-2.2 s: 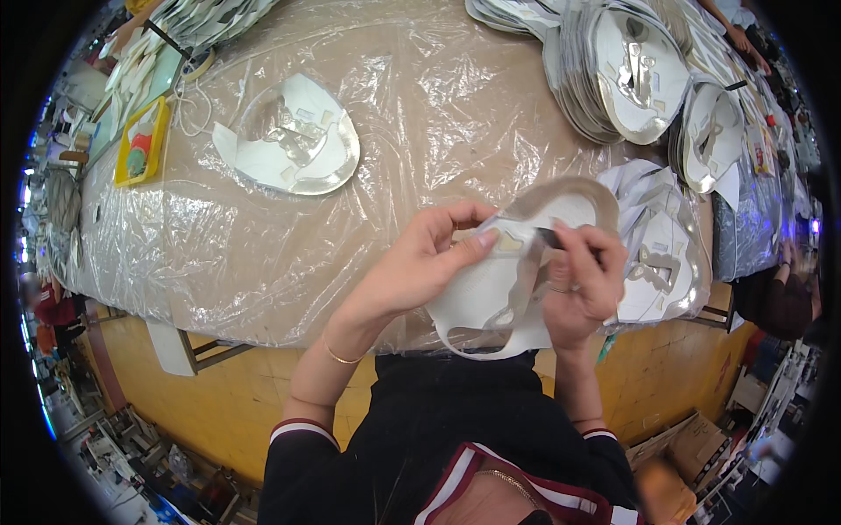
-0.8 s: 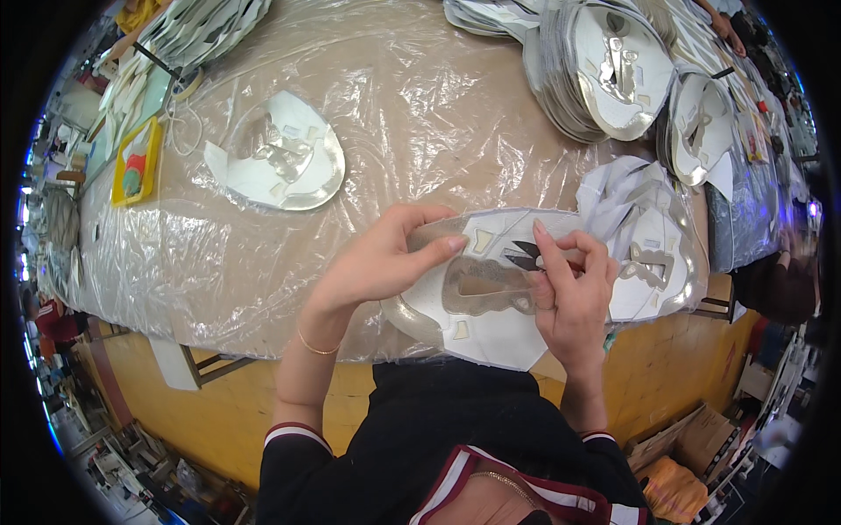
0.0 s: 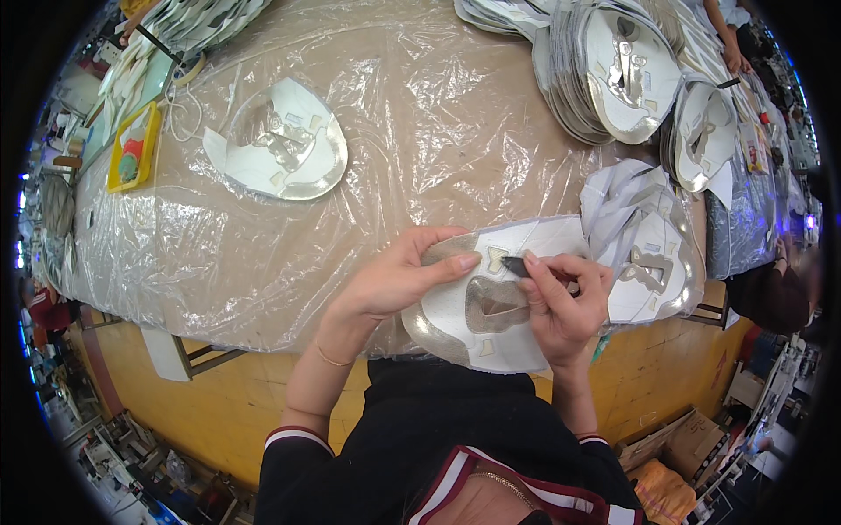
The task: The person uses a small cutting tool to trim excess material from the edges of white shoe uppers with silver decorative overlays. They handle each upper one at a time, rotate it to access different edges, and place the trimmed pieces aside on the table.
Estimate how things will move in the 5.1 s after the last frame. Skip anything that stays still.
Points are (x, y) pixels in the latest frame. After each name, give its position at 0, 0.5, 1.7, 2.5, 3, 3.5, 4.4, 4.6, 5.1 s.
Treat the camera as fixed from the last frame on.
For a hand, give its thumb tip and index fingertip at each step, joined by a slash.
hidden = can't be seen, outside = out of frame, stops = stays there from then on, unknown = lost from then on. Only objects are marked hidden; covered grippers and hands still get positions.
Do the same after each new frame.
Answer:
white and silver shoe upper: (499, 297) (505, 293) (502, 306) (472, 284) (476, 297) (480, 295) (478, 299) (473, 300) (466, 309)
small black thread snips: (528, 269) (533, 265) (549, 270) (550, 245) (567, 258) (542, 237) (542, 258) (538, 256) (530, 260)
left hand: (476, 260)/(484, 250) (480, 264)/(485, 255) (481, 274)/(484, 266) (460, 260)/(454, 226) (524, 251)/(519, 231) (518, 236)/(520, 228) (508, 255)/(504, 247) (508, 260)/(506, 253) (503, 268)/(502, 259)
right hand: (516, 283)/(528, 257) (522, 277)/(536, 253) (539, 281)/(549, 259) (549, 254)/(552, 233) (557, 262)/(562, 239) (544, 249)/(541, 230) (532, 268)/(544, 244) (531, 267)/(540, 243) (526, 272)/(531, 252)

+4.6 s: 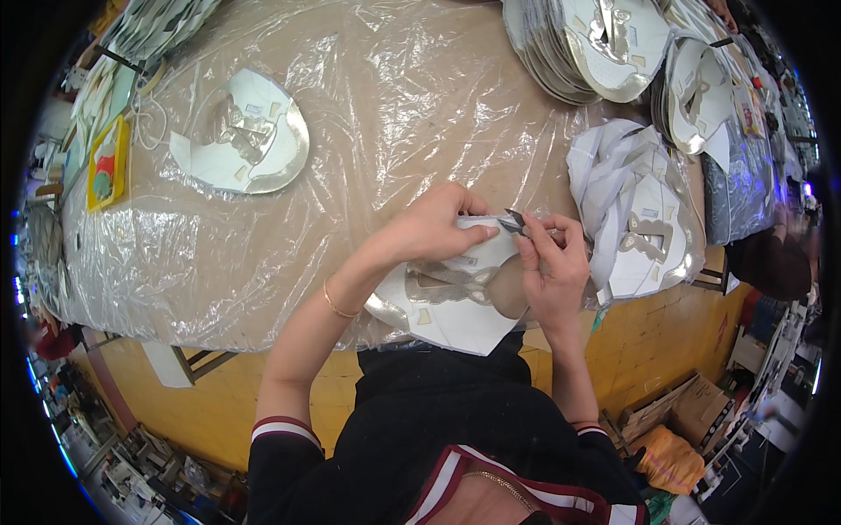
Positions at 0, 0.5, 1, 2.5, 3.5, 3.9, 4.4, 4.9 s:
white and silver shoe upper: (457, 281) (451, 290) (448, 290) (442, 294) (446, 297) (461, 276) (461, 270) (442, 251)
small black thread snips: (524, 228) (516, 234) (518, 235) (531, 251) (526, 254) (573, 245) (603, 221) (494, 243)
left hand: (492, 235)/(490, 227) (487, 244)/(487, 233) (487, 245)/(486, 235) (472, 252)/(468, 248) (481, 250)/(477, 246) (463, 220)/(462, 192) (419, 241)/(429, 221) (424, 232)/(417, 207)
right hand: (517, 241)/(525, 214) (513, 247)/(517, 225) (510, 248)/(518, 224) (524, 269)/(520, 239) (526, 264)/(527, 233) (535, 244)/(528, 233) (567, 228)/(593, 188) (490, 256)/(497, 226)

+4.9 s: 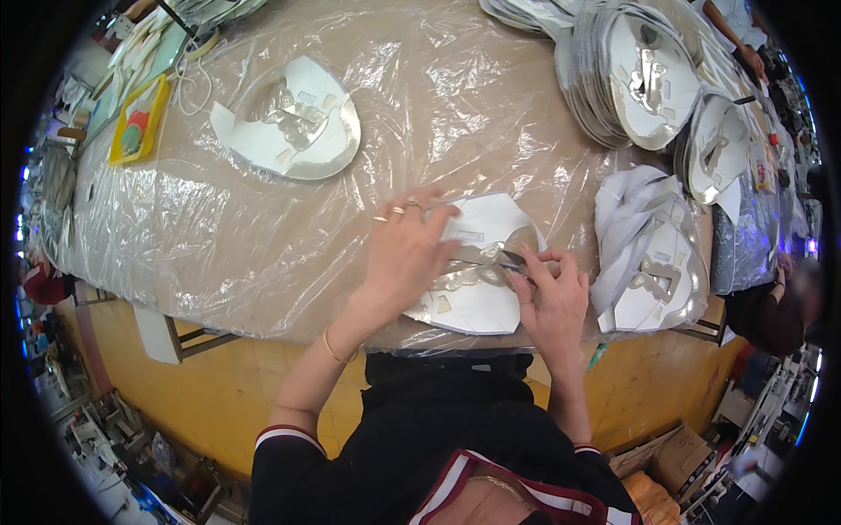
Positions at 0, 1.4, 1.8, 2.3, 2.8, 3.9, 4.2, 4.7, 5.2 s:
white and silver shoe upper: (470, 266) (465, 270) (461, 264) (468, 259) (484, 252) (496, 255) (500, 257) (511, 257) (494, 278)
small black thread snips: (520, 265) (485, 248) (531, 228) (511, 283) (491, 270) (495, 279) (495, 279) (501, 282) (649, 312)
left hand: (457, 246)/(453, 221) (458, 240)/(459, 235) (413, 215)/(403, 212) (438, 218)/(442, 222) (463, 220)/(463, 225) (474, 234)/(474, 228) (483, 241)/(482, 235) (492, 249)/(491, 243) (456, 226)/(464, 216)
right hand: (514, 277)/(525, 250) (483, 259)/(490, 241) (531, 241)/(525, 224) (495, 287)/(504, 261) (483, 281)/(491, 263) (491, 289)/(500, 274) (493, 288)/(500, 274) (498, 290)/(506, 279) (636, 309)/(626, 269)

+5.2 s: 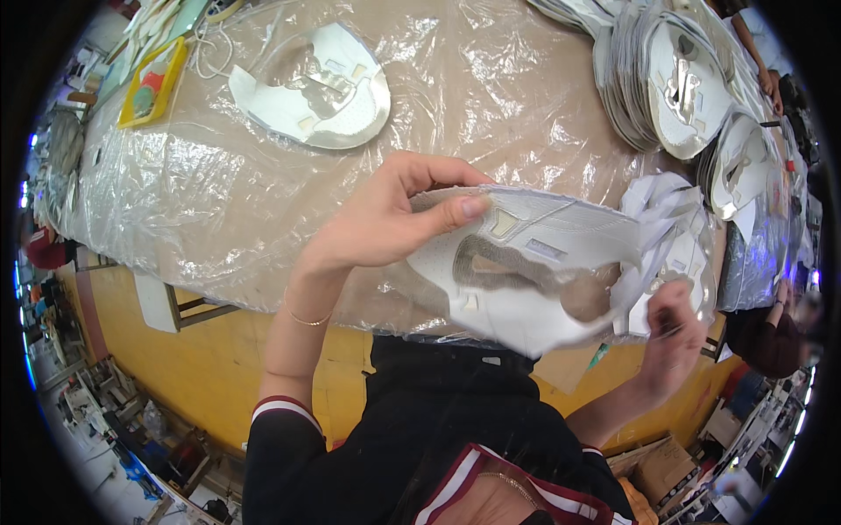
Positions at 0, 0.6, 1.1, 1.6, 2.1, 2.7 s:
white and silver shoe upper: (526, 269) (545, 313) (547, 310) (547, 309) (546, 308) (494, 302)
small black thread snips: (668, 319) (583, 311) (520, 303) (523, 303) (520, 299) (615, 257)
left hand: (493, 210)/(499, 201) (541, 249)/(545, 234) (543, 249)/(547, 236) (544, 242)/(549, 233) (545, 235)/(546, 232) (500, 259)/(506, 245)
right hand: (656, 315)/(649, 274) (562, 283)/(552, 248) (553, 299)/(546, 261) (549, 297)/(547, 259) (552, 292)/(550, 252) (618, 267)/(598, 222)

